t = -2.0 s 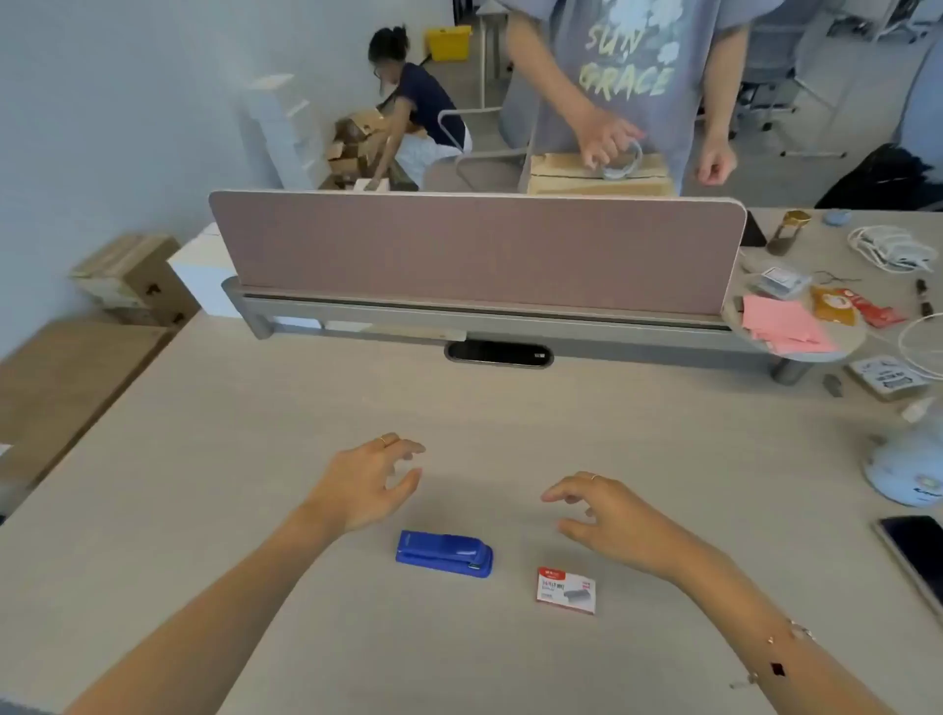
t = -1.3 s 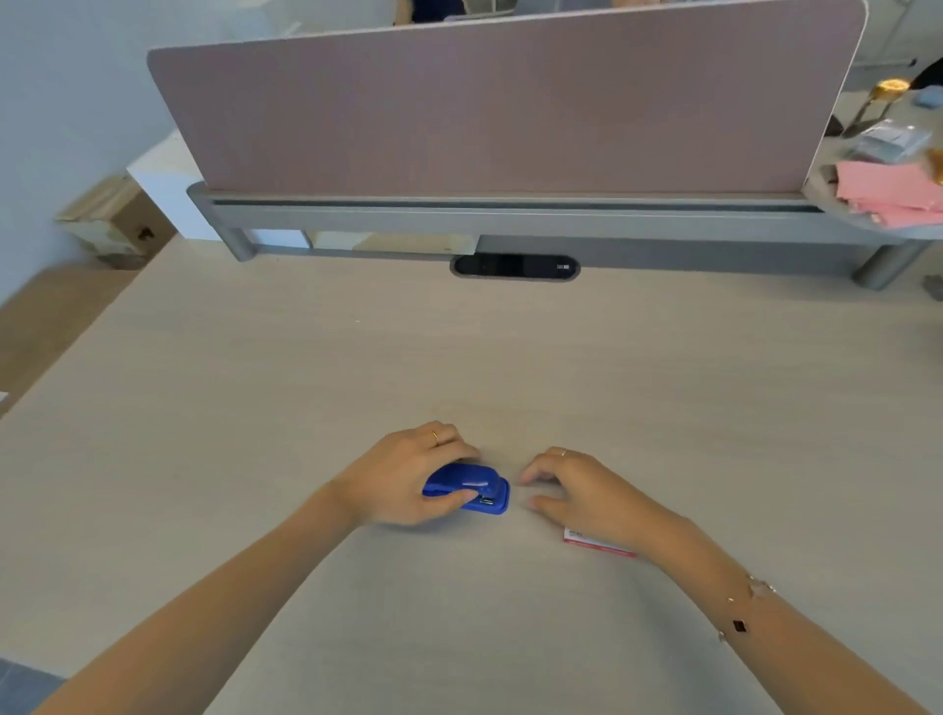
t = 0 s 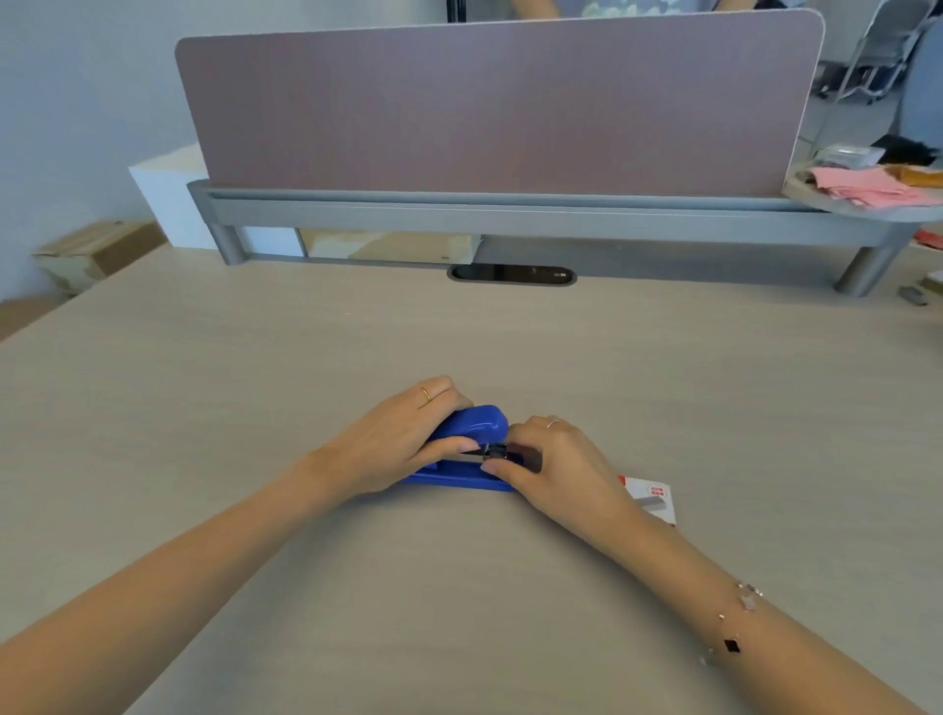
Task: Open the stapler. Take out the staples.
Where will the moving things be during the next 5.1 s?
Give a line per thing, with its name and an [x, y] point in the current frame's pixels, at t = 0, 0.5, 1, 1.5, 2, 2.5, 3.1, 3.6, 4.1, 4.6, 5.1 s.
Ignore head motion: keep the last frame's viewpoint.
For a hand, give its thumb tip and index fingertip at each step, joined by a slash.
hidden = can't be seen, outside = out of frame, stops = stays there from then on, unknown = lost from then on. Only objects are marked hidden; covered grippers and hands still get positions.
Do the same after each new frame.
blue stapler: [469, 454] [468, 477] [450, 474] [419, 481] [409, 478] [419, 473] [415, 507] stops
red and white staple box: [648, 498] [648, 498] [648, 498] [648, 498] [648, 498] [648, 498] [638, 510] [639, 497] [637, 492] stops
left hand: [479, 434]/[473, 415] [470, 428]/[455, 410] [429, 403]/[433, 374] [367, 420]/[357, 399] [351, 460]/[341, 437] [347, 466]/[347, 446] [587, 501]/[575, 447] [603, 507]/[594, 467] [583, 501]/[585, 470] [563, 493]/[562, 476] [571, 496]/[576, 466]
right hand: [484, 458]/[484, 448] [504, 462]/[502, 443] [512, 461]/[506, 449] [512, 461]/[504, 456] [513, 462]/[503, 452] [541, 490]/[540, 425] [638, 531]/[634, 484] [643, 522]/[640, 475] [651, 518]/[648, 480] [656, 517]/[653, 477] [660, 515]/[656, 475]

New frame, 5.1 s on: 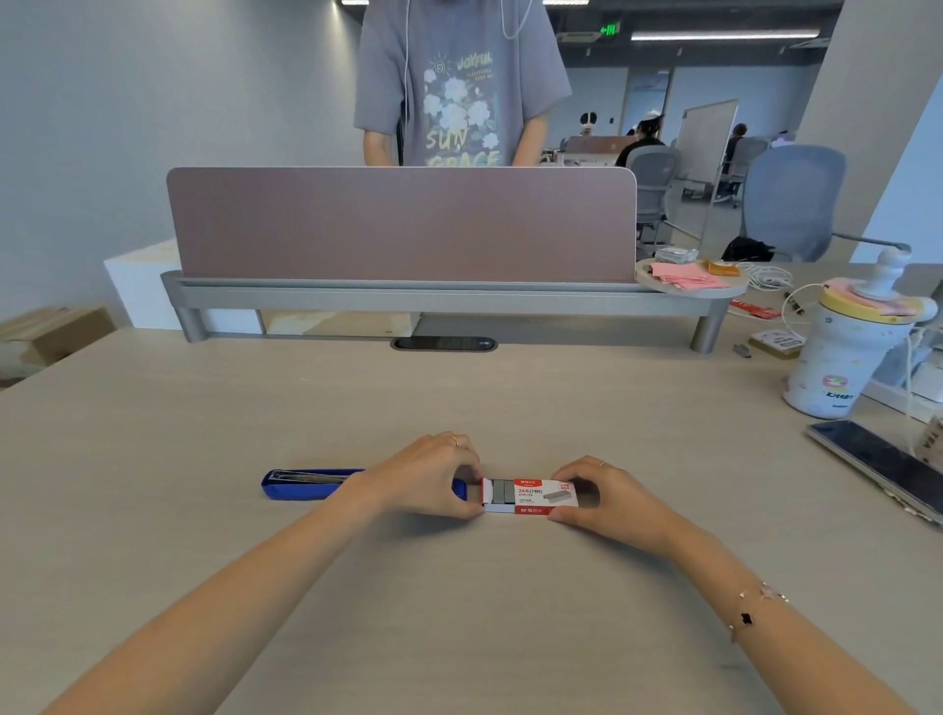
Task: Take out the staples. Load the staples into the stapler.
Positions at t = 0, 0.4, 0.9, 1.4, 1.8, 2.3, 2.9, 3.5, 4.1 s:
red and white staple box: [532, 497] [540, 496] [548, 499] [545, 496] [482, 498] stops
strip of metal staples: [497, 491] [497, 491] [496, 490] [495, 488] [503, 476] [497, 472] [442, 462] [434, 472] [435, 473]
left hand: [483, 504]/[489, 484] [497, 495]/[502, 484] [505, 497]/[498, 479] [493, 461]/[480, 474] [499, 449]/[487, 473] [492, 460]/[489, 461] [435, 465]/[431, 456] [431, 475]/[426, 467] [429, 473]/[430, 465]
right hand: [551, 514]/[547, 484] [551, 512]/[548, 484] [551, 513]/[548, 483] [543, 516]/[550, 467] [508, 483]/[517, 465] [505, 469]/[505, 462] [448, 458]/[447, 449] [441, 465]/[440, 456] [443, 471]/[444, 464]

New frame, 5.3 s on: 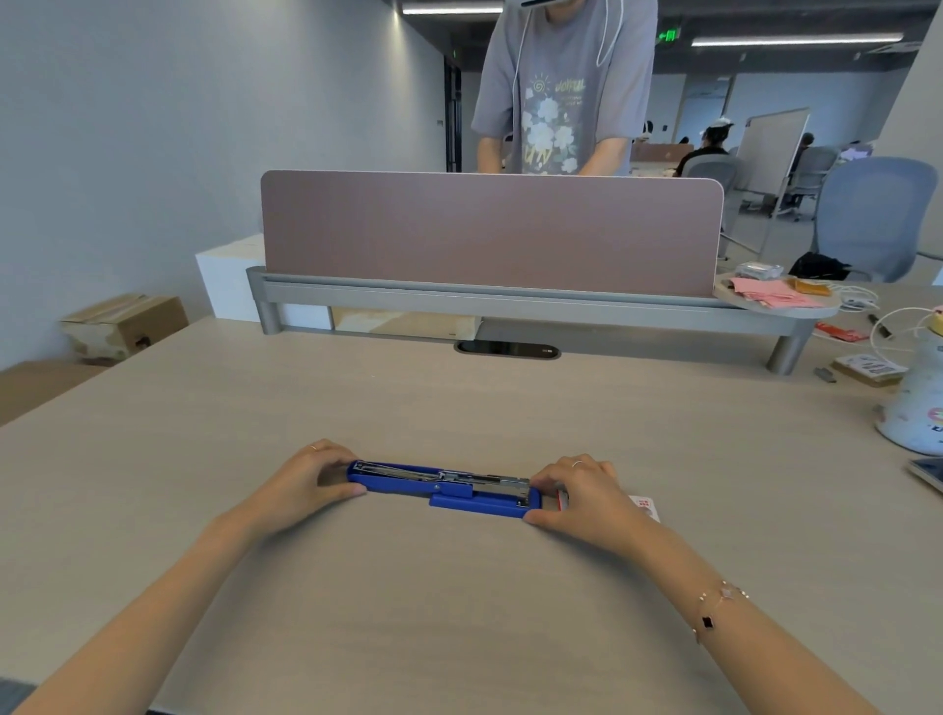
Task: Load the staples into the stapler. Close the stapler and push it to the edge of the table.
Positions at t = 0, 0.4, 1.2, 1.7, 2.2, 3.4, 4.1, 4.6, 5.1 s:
blue stapler: [445, 488] [445, 487] [474, 484] [496, 485] [499, 488] [493, 491] [486, 490] [481, 490] [489, 472]
left hand: [363, 491]/[367, 474] [362, 478]/[369, 466] [438, 428]/[445, 411] [493, 465]/[506, 445] [502, 484]/[512, 463] [477, 487]/[488, 472] [447, 501]/[458, 478] [447, 496]/[457, 481] [457, 477]/[463, 471]
right hand: [522, 504]/[522, 483] [521, 505]/[522, 484] [523, 503]/[522, 486] [524, 502]/[521, 485] [525, 504]/[527, 487] [519, 478]/[518, 469] [519, 518]/[520, 476] [512, 512]/[533, 506] [520, 491]/[537, 484]

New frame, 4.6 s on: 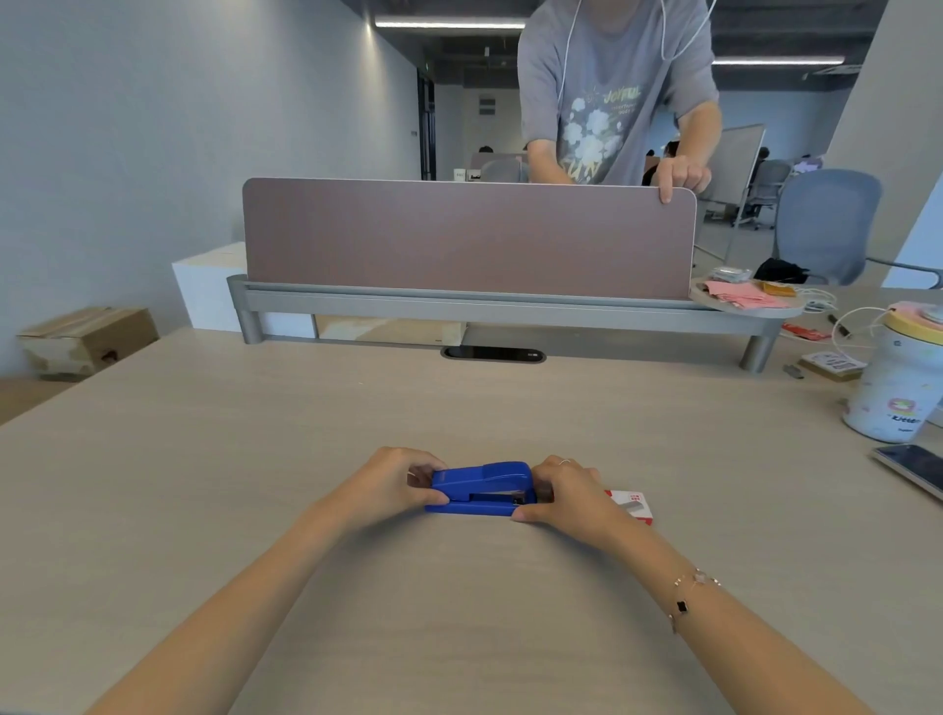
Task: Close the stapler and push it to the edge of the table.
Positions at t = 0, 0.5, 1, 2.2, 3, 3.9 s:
blue stapler: [480, 489] [486, 474] [505, 408] [517, 352] stops
left hand: [443, 499]/[453, 483] [453, 479]/[458, 474] [473, 413]/[475, 411] [493, 359]/[494, 351] [493, 363]/[494, 353] [460, 369]/[460, 349]
right hand: [509, 512]/[530, 503] [516, 491]/[532, 483] [533, 421]/[538, 406] [535, 364]/[543, 361] [536, 367]/[539, 360] [570, 379]/[570, 365]

